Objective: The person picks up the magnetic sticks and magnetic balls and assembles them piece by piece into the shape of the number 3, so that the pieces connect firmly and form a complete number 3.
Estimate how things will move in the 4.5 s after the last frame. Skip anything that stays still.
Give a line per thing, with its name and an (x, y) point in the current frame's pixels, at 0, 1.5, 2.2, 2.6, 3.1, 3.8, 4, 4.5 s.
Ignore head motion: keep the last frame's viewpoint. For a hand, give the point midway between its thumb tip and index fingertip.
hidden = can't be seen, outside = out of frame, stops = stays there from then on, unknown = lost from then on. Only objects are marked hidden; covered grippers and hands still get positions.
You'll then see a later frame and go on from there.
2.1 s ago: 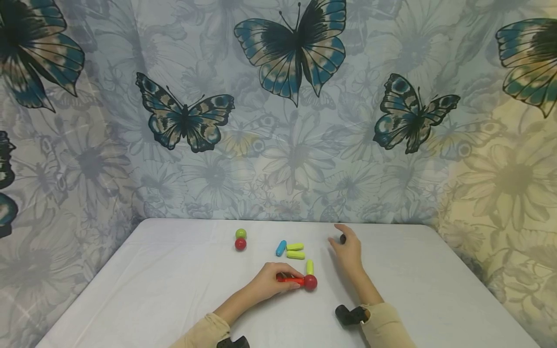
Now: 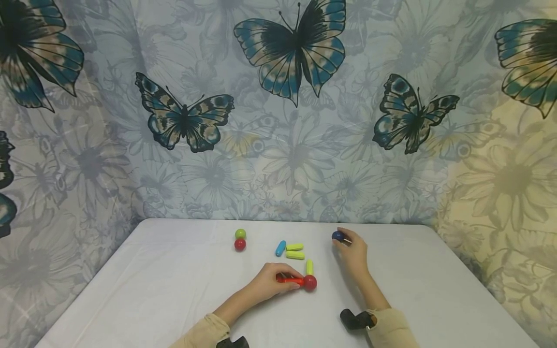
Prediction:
dark blue magnetic ball: (338, 237) (313, 251) (311, 252) stops
right hand: (345, 235) (319, 251) (317, 253) (317, 252) (316, 251) (311, 254) stops

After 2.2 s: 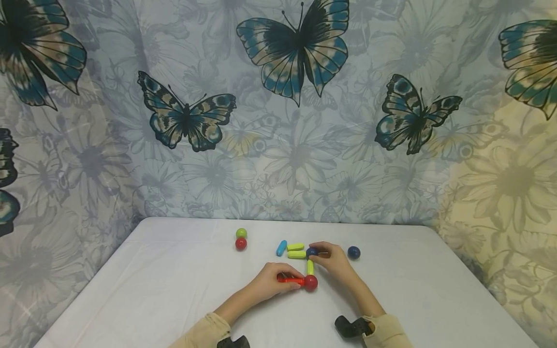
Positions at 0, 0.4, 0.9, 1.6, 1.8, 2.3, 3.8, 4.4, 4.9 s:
yellow-green magnetic stick: (297, 255) (297, 255) (297, 255) (297, 255) (297, 255) (295, 258) (281, 259) stops
right hand: (318, 253) (318, 253) (317, 251) (312, 254) (311, 255) (309, 258) (298, 250) (289, 257) (288, 258)

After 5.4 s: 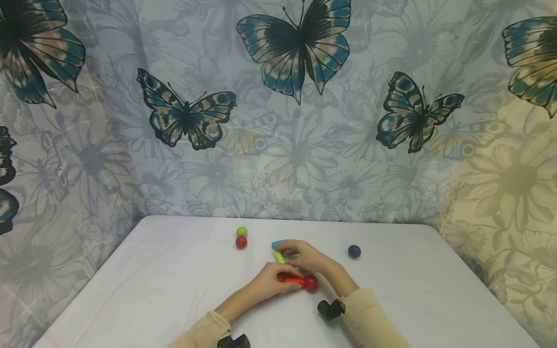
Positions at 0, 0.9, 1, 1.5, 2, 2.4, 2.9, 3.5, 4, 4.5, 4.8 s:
yellow-green magnetic stick: (279, 257) (284, 250) (286, 249) (303, 237) (310, 238) stops
right hand: (288, 257) (292, 251) (294, 249) (311, 238) (318, 238) stops

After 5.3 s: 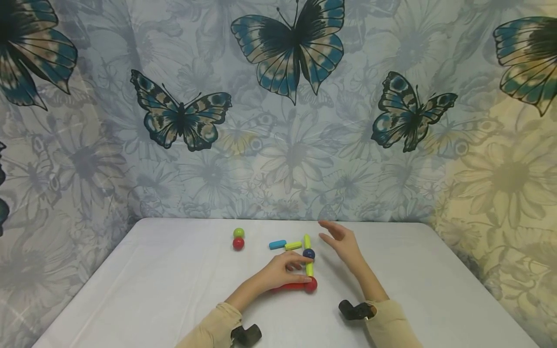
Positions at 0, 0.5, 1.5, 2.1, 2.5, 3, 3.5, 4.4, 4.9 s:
dark blue magnetic ball: (351, 251) (351, 251) (350, 252) (340, 247) (335, 242) (322, 236) (315, 233) (308, 229) (306, 230)
right hand: (328, 229) (347, 231) (354, 250) (348, 246) (343, 240) (331, 234) (324, 231) (316, 227) (315, 228)

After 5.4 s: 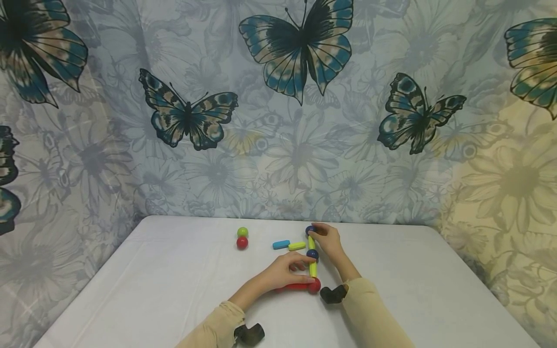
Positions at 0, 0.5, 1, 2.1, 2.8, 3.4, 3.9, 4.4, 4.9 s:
yellow-green magnetic stick: (297, 246) (297, 246) (297, 246) (297, 246) (298, 245) (298, 246) (297, 247) (298, 241) (295, 234)
left hand: (321, 271) (321, 271) (321, 271) (304, 241) (305, 245) (302, 249) (300, 250) (300, 243) (297, 236)
right hand: (319, 229) (321, 233) (320, 242) stops

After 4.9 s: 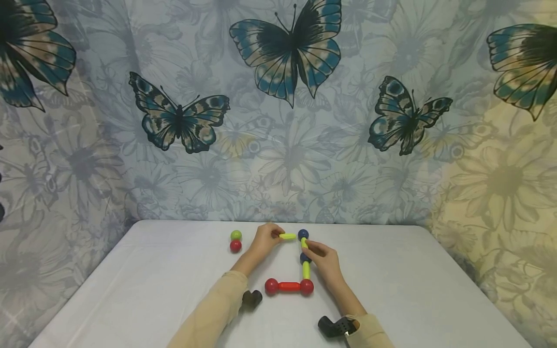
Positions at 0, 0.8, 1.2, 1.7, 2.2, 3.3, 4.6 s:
left hand: (291, 238) (292, 235) (293, 235) (292, 235) (293, 233) (254, 225) (244, 231)

